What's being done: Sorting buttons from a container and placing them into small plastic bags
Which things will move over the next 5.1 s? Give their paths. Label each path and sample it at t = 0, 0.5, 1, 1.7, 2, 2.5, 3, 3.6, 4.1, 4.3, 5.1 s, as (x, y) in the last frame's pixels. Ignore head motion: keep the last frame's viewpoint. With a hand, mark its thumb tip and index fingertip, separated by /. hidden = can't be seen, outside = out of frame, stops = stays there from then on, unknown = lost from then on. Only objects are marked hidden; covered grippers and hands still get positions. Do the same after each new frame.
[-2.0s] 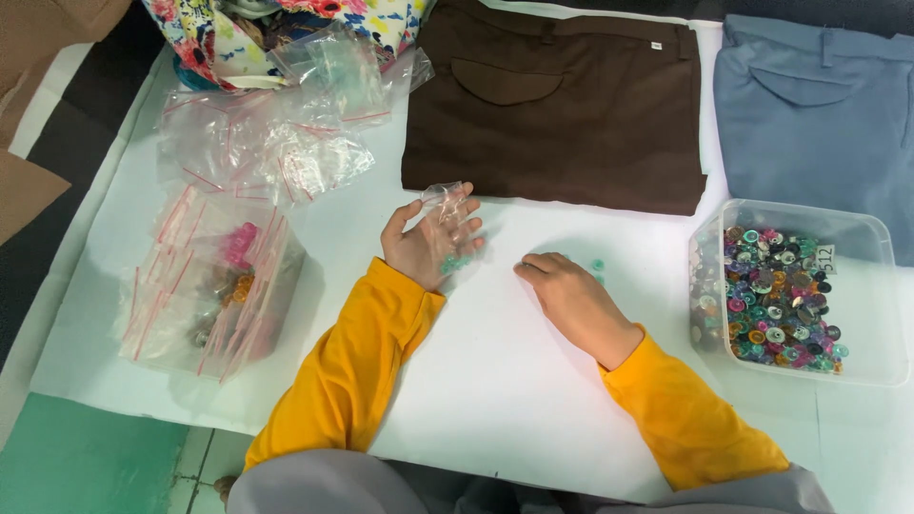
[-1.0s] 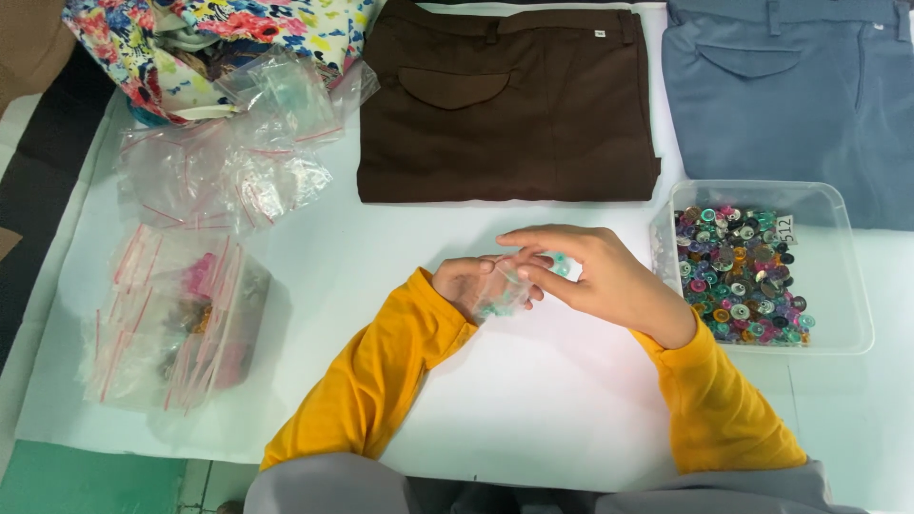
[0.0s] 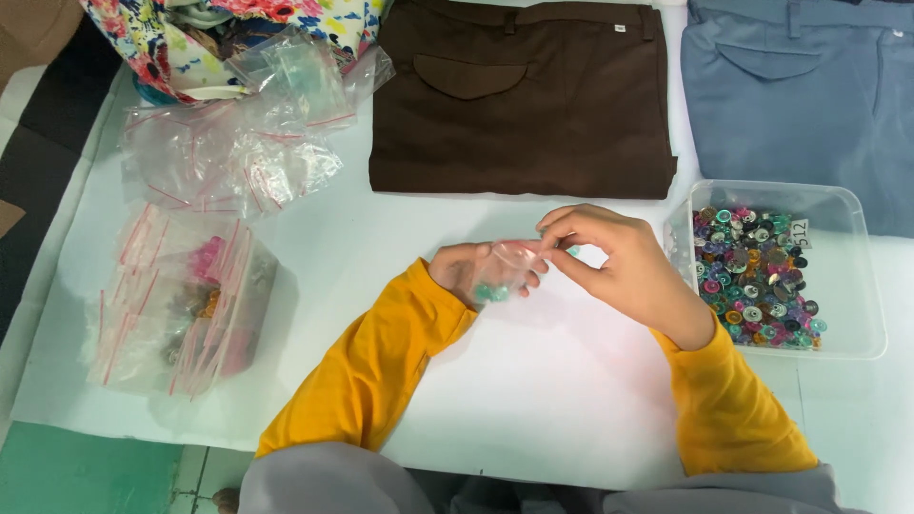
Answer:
small clear zip bag with teal buttons: (501, 273) (506, 287) (472, 228) (519, 287) (517, 290) (520, 290) (493, 205) (534, 215) (523, 207) (519, 214) (534, 219)
small teal buttons: (574, 253) (574, 253) (572, 266) (547, 257) (533, 271) hidden hidden hidden hidden hidden hidden
left hand: (485, 247)/(541, 250) (497, 264)/(543, 266) (440, 197)/(493, 188) (511, 271)/(558, 265) (508, 273)/(553, 265) (505, 258)/(559, 259) (486, 209)/(512, 201) (520, 246)/(526, 226) (529, 255)/(524, 241) stops
right hand: (554, 254)/(546, 251) (541, 266)/(523, 269) (567, 279)/(564, 241) (555, 264)/(543, 250) (548, 270)/(524, 264) (533, 266)/(537, 262) (525, 230)/(533, 203) (537, 242)/(536, 238) (534, 240)/(535, 237) (532, 246)/(530, 244) (528, 245)/(526, 241)

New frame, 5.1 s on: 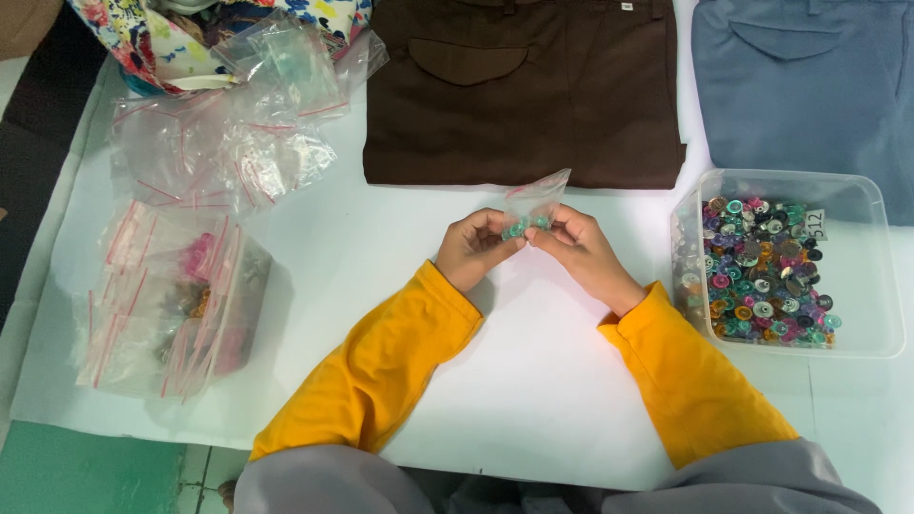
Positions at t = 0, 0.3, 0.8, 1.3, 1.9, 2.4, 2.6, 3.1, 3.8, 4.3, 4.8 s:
small clear zip bag with teal buttons: (533, 206) (525, 207) (525, 210) (525, 201) (529, 211) (539, 221) (548, 215) (550, 227) (550, 221) (544, 206) (535, 224)
left hand: (529, 244)/(518, 228) (521, 236)/(516, 226) (520, 237)/(514, 226) (522, 237)/(518, 212) (511, 224)/(513, 216) (522, 237)/(516, 211) (531, 253)/(523, 225) (527, 247)/(527, 232) (526, 252)/(518, 239) (515, 235)/(516, 228) (508, 242)/(514, 238)
right hand: (526, 233)/(525, 228) (524, 233)/(525, 229) (523, 241)/(527, 227) (539, 220)/(535, 213) (532, 227)/(532, 212) (527, 235)/(527, 220) (530, 227)/(529, 214) (526, 228)/(520, 228) (528, 232)/(519, 227) (540, 217)/(527, 212) (533, 227)/(525, 224)

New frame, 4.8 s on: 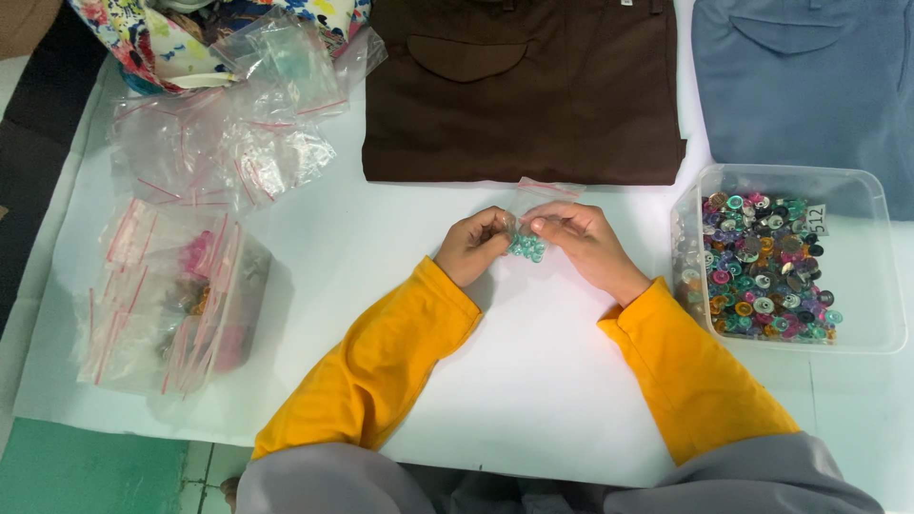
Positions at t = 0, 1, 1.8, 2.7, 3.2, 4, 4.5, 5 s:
small clear zip bag with teal buttons: (536, 221) (536, 212) (514, 241) (518, 254) (518, 261) (409, 299) (339, 182) (352, 270)
clear plastic box of bagged buttons: (179, 297) (179, 297) (179, 297) (179, 297) (179, 297) (179, 297) (186, 291) (269, 327)
left hand: (508, 239)/(515, 235) (514, 229)/(515, 223) (501, 209)/(502, 206) (512, 223)/(508, 220) (516, 229)/(513, 228) (409, 287)/(395, 261) (238, 285)/(247, 287) (315, 372)/(327, 348)
right hand: (533, 224)/(525, 221) (537, 219)/(535, 203) (538, 210)/(541, 216) (529, 219)/(532, 223) (520, 225)/(519, 219) (427, 273)/(425, 271) (357, 156)/(350, 154) (362, 304)/(345, 264)

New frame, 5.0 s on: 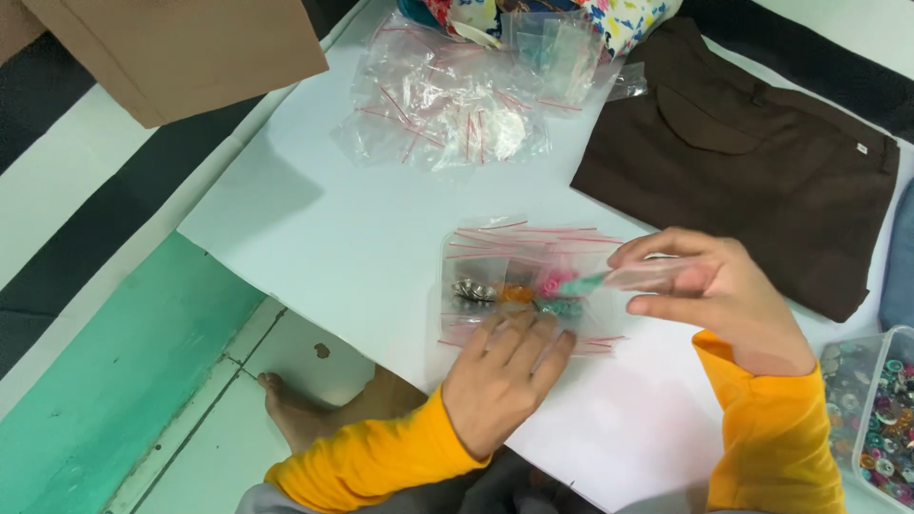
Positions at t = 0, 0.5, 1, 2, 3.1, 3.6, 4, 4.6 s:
small clear zip bag with teal buttons: (626, 277) (547, 293) (525, 311) (511, 308) (531, 301) (517, 297) (520, 299) (524, 302)
left hand: (547, 350)/(567, 334) (507, 343)/(510, 341) (507, 374)/(482, 328) (465, 330)/(465, 324) (503, 303)/(509, 288) (494, 305)/(508, 275) (492, 300)/(510, 263) (495, 294)/(511, 259)
right hand: (624, 312)/(616, 267) (550, 291)/(551, 287) (543, 305)/(534, 301) (537, 317)/(525, 306) (535, 265)/(532, 259) (536, 320)/(520, 330) (526, 319)/(533, 330) (585, 290)/(549, 294)

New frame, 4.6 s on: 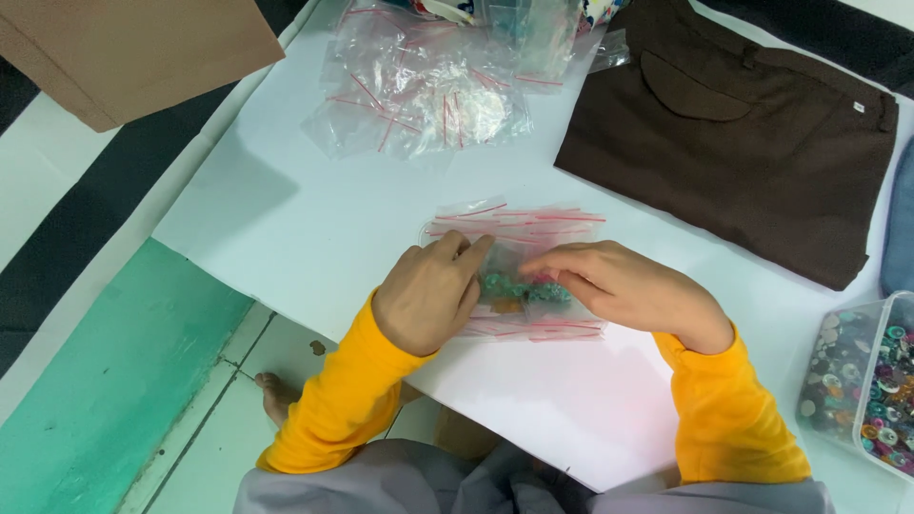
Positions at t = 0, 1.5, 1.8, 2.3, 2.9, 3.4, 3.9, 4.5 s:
small clear zip bag with teal buttons: (503, 286) (387, 208) (389, 205) (399, 206) (399, 206) (399, 206) hidden hidden
clear plastic box of bagged buttons: (514, 274) (394, 192) stops
left hand: (472, 279)/(488, 242) (399, 255)/(302, 221) (400, 255)/(306, 228) (480, 330)/(416, 297) (560, 317)/(555, 268) (846, 433)/(909, 380) (839, 428)/outside (903, 361)/(895, 351)
right hand: (561, 270)/(526, 275) (496, 148)/(435, 133) (493, 144)/(433, 130) (493, 214)/(488, 185) (608, 316)/(615, 280) outside outside outside

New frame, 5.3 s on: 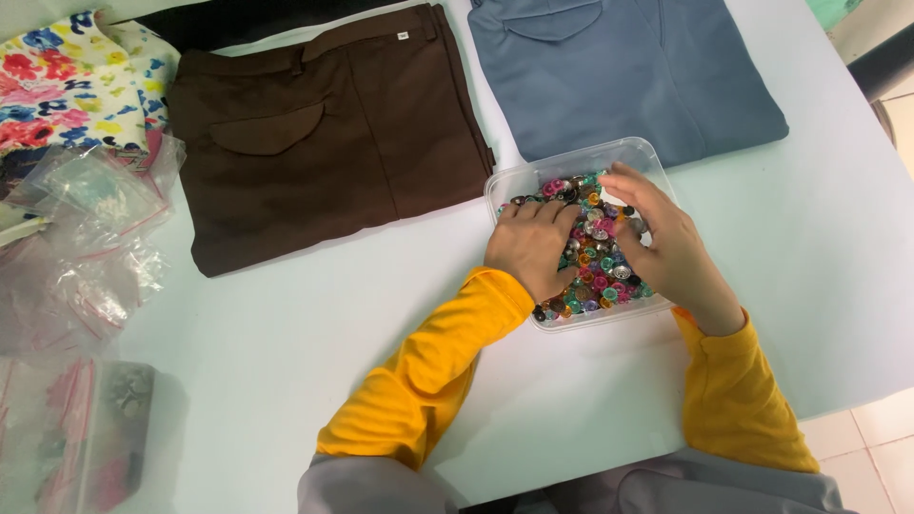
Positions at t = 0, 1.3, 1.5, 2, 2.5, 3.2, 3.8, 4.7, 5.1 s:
left hand: (573, 270)/(574, 209) (558, 251)/(564, 238) (546, 242)/(562, 215) (547, 237)/(557, 225) (553, 217)/(564, 197) (550, 246)/(554, 225) (553, 210)/(566, 188) (550, 235)/(555, 211) (545, 237)/(552, 229)
right hand: (627, 229)/(600, 180) (591, 244)/(582, 206) (578, 288)/(571, 215) (599, 255)/(582, 224) (607, 226)/(593, 198) (591, 263)/(575, 227) (606, 225)/(590, 210) (578, 269)/(579, 255) (578, 266)/(581, 259)

